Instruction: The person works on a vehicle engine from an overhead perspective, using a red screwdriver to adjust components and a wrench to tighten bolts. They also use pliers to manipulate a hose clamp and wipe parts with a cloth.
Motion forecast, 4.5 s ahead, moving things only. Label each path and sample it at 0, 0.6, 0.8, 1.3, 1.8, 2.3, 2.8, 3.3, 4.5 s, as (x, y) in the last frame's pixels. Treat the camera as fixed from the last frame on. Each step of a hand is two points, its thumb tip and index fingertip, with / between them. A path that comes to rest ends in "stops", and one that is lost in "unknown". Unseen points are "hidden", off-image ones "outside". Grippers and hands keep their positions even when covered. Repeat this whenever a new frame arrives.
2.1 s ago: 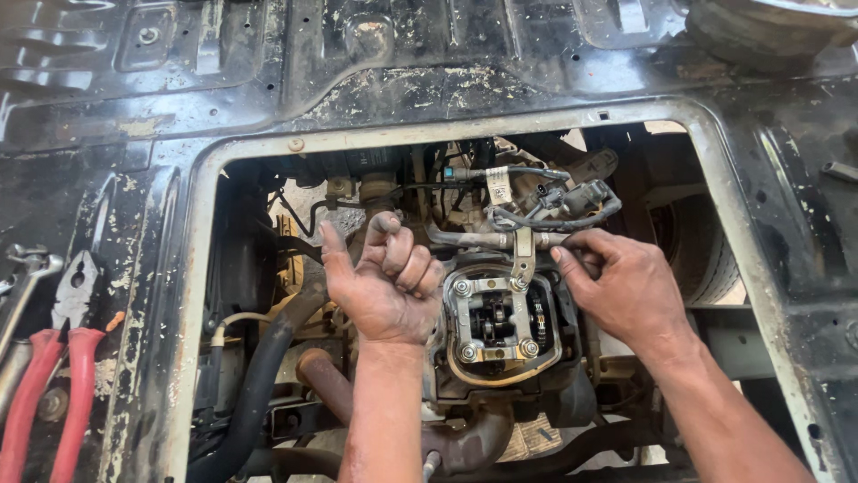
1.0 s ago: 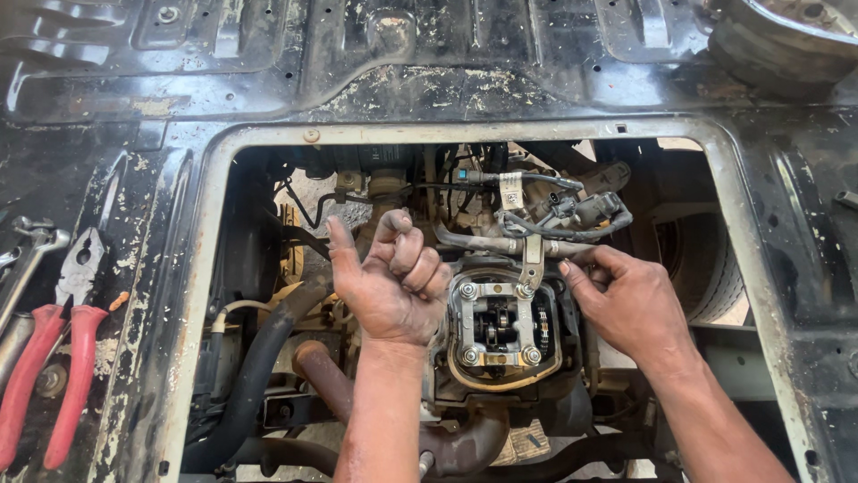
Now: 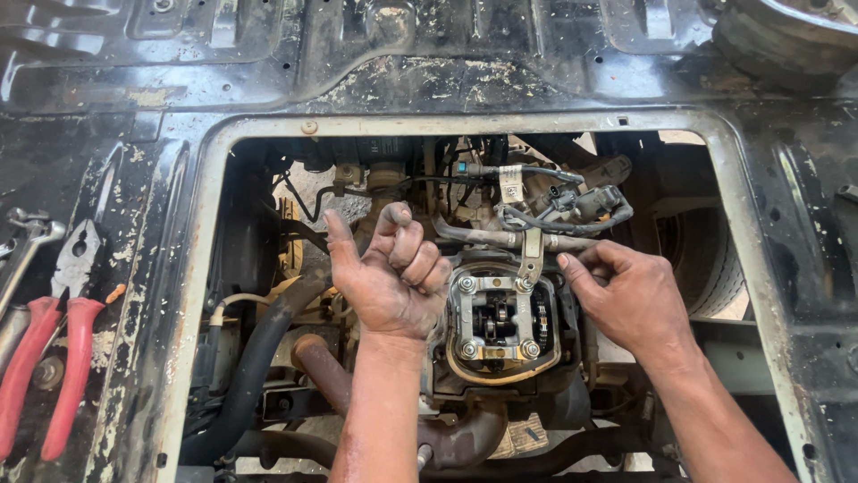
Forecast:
grey hose with metal bracket: (532, 241) (536, 242) (537, 243) (536, 244) (534, 244) (545, 220) (540, 224) (538, 233) (536, 235)
left hand: (320, 216)/(401, 219) (515, 236)/(498, 245) (515, 237)/(487, 230) (503, 243)/(480, 227) (462, 239)/(438, 211) (470, 244)/(473, 202) (496, 267)/(510, 252) (517, 291)/(537, 283) (457, 234)/(455, 226)
right hand: (563, 262)/(577, 266) (564, 261)/(573, 255) (564, 261)/(575, 255) (566, 260)/(592, 237) (574, 262)/(586, 262) (560, 298)/(553, 236) (569, 297)/(546, 238) (556, 281)/(551, 250) (582, 294)/(598, 290)

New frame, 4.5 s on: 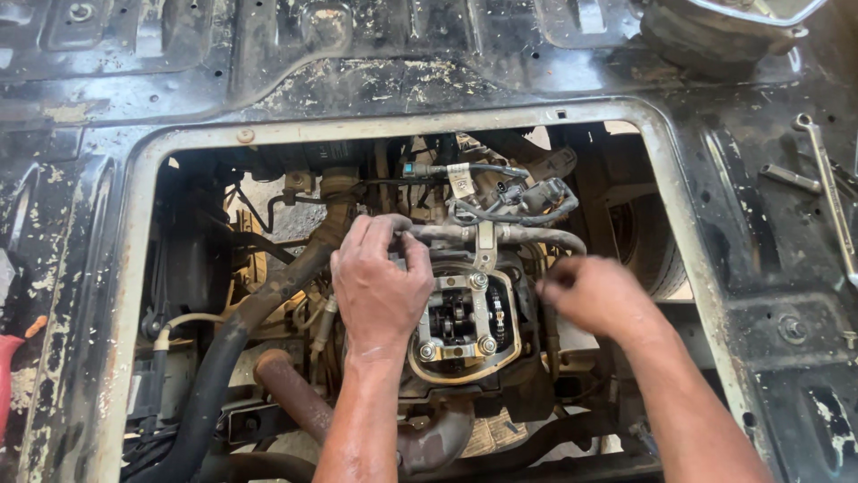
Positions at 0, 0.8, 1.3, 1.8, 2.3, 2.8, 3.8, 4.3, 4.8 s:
grey cloth rag: hidden hidden hidden hidden (31, 445) (31, 445) (31, 445) (31, 445) (329, 301)
left hand: (407, 238)/(405, 230) (304, 222)/(350, 240) (290, 224)/(344, 240) (284, 224)/(342, 239) (280, 227)/(340, 241) (233, 316)/(203, 315) (443, 218)/(440, 234) (441, 209)/(420, 237) (270, 267)/(301, 275)
right hand: (541, 287)/(557, 282) (568, 221)/(583, 261) (563, 221)/(572, 249) (561, 224)/(569, 251) (556, 229)/(567, 258) (557, 236)/(579, 261) (556, 231)/(573, 262) (551, 237)/(565, 260) (547, 238)/(556, 258)

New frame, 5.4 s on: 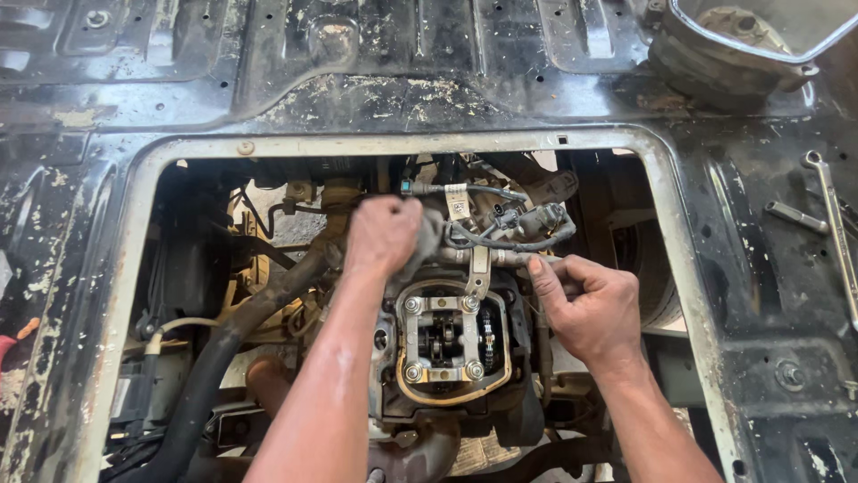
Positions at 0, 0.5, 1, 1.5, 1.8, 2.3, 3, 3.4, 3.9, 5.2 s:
grey cloth rag: (424, 239) (394, 225) (403, 211) (402, 225) (380, 227) (380, 232) (363, 236) (367, 224) (376, 229) (368, 213)
grey hose with metal bracket: (480, 258) (481, 256) (481, 257) (480, 258) (478, 257) (479, 257) (485, 260) (479, 260) (487, 265) (470, 243)
left hand: (404, 200)/(405, 231) (368, 165)/(367, 179) (384, 152)/(408, 161) (400, 203)/(392, 190) (376, 204)/(372, 196) (387, 197)/(403, 180) (462, 161)/(441, 152) (472, 154)/(448, 139) (474, 165)/(440, 161) (452, 169)/(432, 158)
right hand: (531, 263)/(539, 277) (531, 263)/(539, 276) (527, 264)/(533, 280) (527, 262)/(533, 277) (529, 259)/(535, 277) (528, 257)/(532, 276) (515, 263)/(522, 274) (511, 269)/(518, 277) (512, 270)/(520, 279) (472, 267)/(495, 278)

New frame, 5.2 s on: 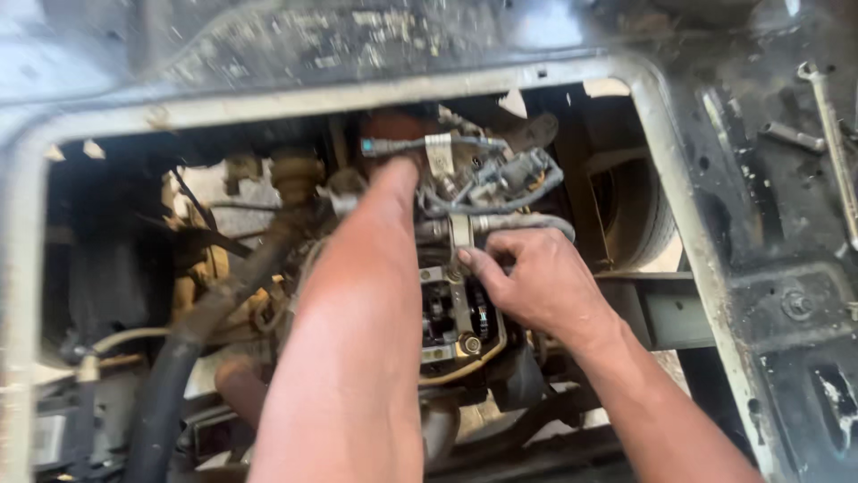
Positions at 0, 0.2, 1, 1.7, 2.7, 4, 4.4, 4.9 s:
grey cloth rag: (343, 196) (351, 209) (417, 323) (550, 302) (508, 299) (509, 299) stops
grey hose with metal bracket: (461, 228) (382, 326) (479, 258) (464, 255) (470, 246) (476, 245) stops
left hand: (432, 139)/(409, 127) (412, 136)/(393, 121) (360, 262)/(400, 256) (591, 316)/(573, 283) (426, 175)/(419, 166) (408, 135)/(393, 124) (407, 155)/(420, 141) (409, 138)/(422, 138)
right hand: (466, 256)/(491, 265) (404, 308)/(443, 313) (498, 251)/(527, 223) (564, 241)/(559, 243) (529, 232)/(551, 245) (522, 230)/(544, 243) stops

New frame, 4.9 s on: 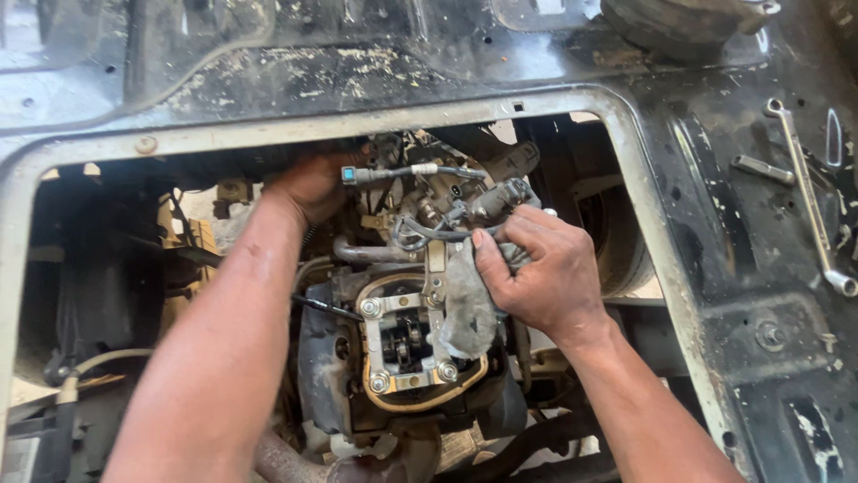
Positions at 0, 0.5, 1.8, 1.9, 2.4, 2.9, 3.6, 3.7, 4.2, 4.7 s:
red-handled pliers: hidden hidden hidden hidden hidden outside outside outside outside (532, 200)
grey cloth rag: (469, 302) (471, 303) (750, 403) (790, 377) stops
grey hose with metal bracket: (436, 255) (436, 257) (429, 272) stops
grey connector with pale sleeved cable: hidden hidden (537, 216) (534, 210) (534, 222) (570, 231) (582, 224) (563, 225) (564, 236) (529, 213)
left hand: (373, 149)/(388, 149) (384, 158)/(379, 169) (566, 243)/(546, 258) (566, 244)/(544, 253) (593, 275)/(560, 240) (571, 219)/(567, 225) (585, 244)/(555, 240) (586, 247)/(555, 244) (533, 244)/(501, 236) (496, 196)/(473, 187)
right hand: (481, 236)/(499, 247) (481, 238)/(500, 249) (838, 327)/outside (739, 283)/(768, 234) (509, 194)/(527, 187) (595, 268)/(612, 223) outside outside (331, 273)/(371, 250) (504, 389)/(382, 332)

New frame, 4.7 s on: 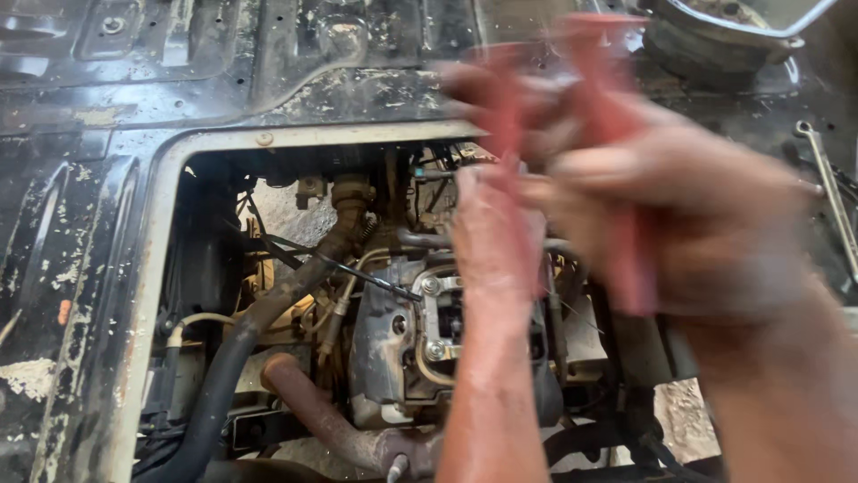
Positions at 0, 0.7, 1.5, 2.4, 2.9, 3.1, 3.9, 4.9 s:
red-handled pliers: (560, 114) (582, 297) (574, 277) (572, 279) (573, 267) (573, 273) (724, 280) (832, 289)
grey connector with pale sleeved cable: (551, 199) (515, 176) (543, 176) (533, 179) (542, 182) (537, 186) (560, 185) (592, 212)
left hand: (526, 182)/(506, 178) (527, 170)/(511, 183) (549, 166)/(541, 187) (545, 172)/(535, 186) (563, 189)/(539, 188) (563, 193)/(531, 189) (543, 168)/(562, 178) (571, 178)/(594, 186)
right hand: (547, 192)/(480, 175) (606, 345)/(563, 323) (606, 332)/(541, 278) (572, 313)/(547, 287) (576, 304)/(550, 275) (572, 303)/(550, 281) (714, 326)/(737, 317) (611, 203)/(591, 232)

